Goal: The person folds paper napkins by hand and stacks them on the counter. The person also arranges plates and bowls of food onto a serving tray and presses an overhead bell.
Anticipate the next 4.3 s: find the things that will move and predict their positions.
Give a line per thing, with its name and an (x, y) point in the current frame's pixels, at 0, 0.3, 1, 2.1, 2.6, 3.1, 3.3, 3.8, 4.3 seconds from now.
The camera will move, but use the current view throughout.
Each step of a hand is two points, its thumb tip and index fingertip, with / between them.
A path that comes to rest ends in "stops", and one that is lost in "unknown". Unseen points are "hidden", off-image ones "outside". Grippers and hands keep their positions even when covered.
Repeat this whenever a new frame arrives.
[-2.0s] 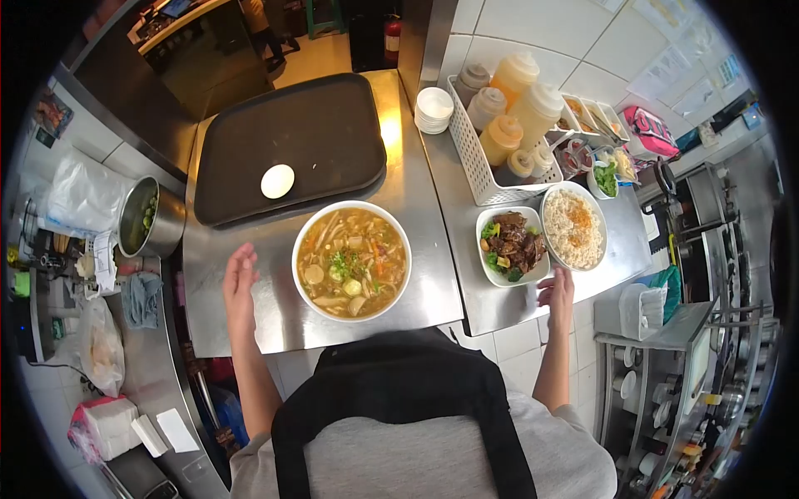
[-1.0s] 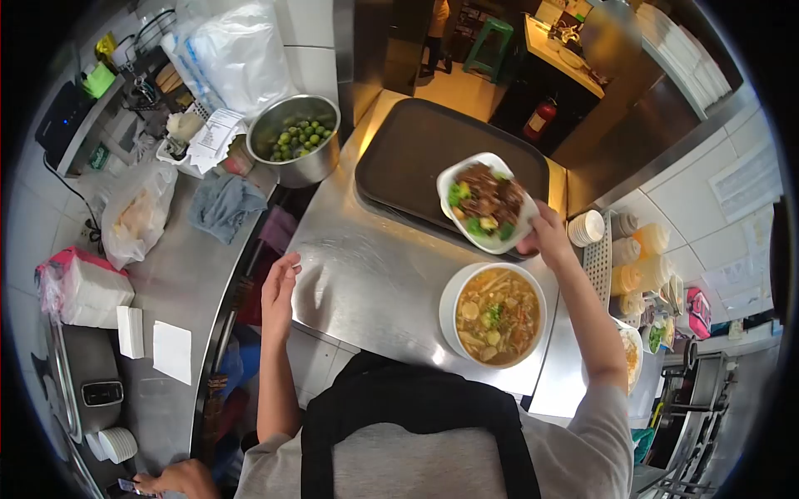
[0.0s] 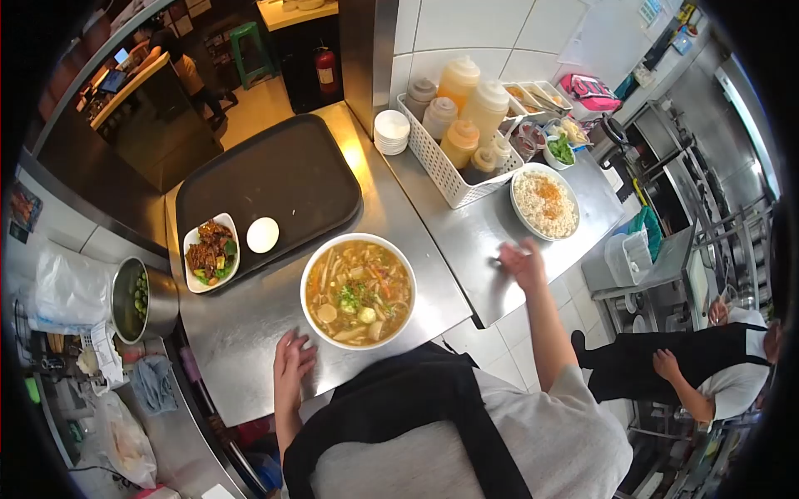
round bowl of garlic rice: (546, 202) (543, 202) (263, 176) (205, 186) stops
left hand: (291, 342)/(291, 330) (307, 327)/(302, 313) (243, 371)/(232, 351) (222, 405)/(204, 393) (228, 395)/(216, 383) (199, 429)/(192, 416) (184, 447)/(178, 434) (173, 447)/(168, 435) (167, 440)/(163, 428)
right hand: (520, 233)/(502, 240) (546, 226)/(541, 220) (315, 181)/(307, 173) unknown

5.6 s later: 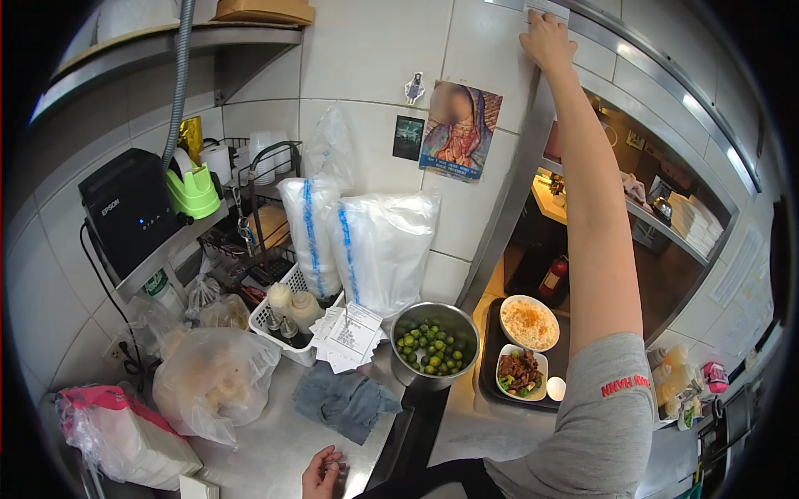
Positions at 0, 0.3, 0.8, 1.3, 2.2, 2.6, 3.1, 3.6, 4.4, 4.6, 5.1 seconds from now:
left hand: (335, 461)/(333, 446) (331, 477)/(324, 460) outside outside outside outside outside outside outside outside outside
right hand: (532, 36)/(534, 15) (526, 38)/(534, 8) (437, 111)/(429, 88) (298, 480)/(291, 483) outside outside outside outside/(282, 498) outside/(280, 493) outside/(276, 489) outside/(266, 497)

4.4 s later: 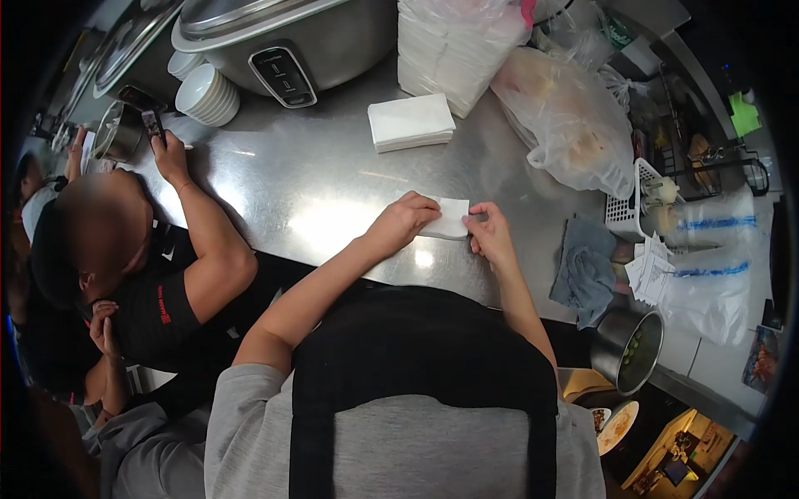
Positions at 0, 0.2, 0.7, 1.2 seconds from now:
left hand: (427, 219)/(439, 212) (436, 228)/(443, 212) (439, 252)/(449, 207) (405, 208)/(391, 194)
right hand: (463, 220)/(472, 212) (473, 223)/(482, 209) (449, 238)/(467, 198) (471, 223)/(460, 205)

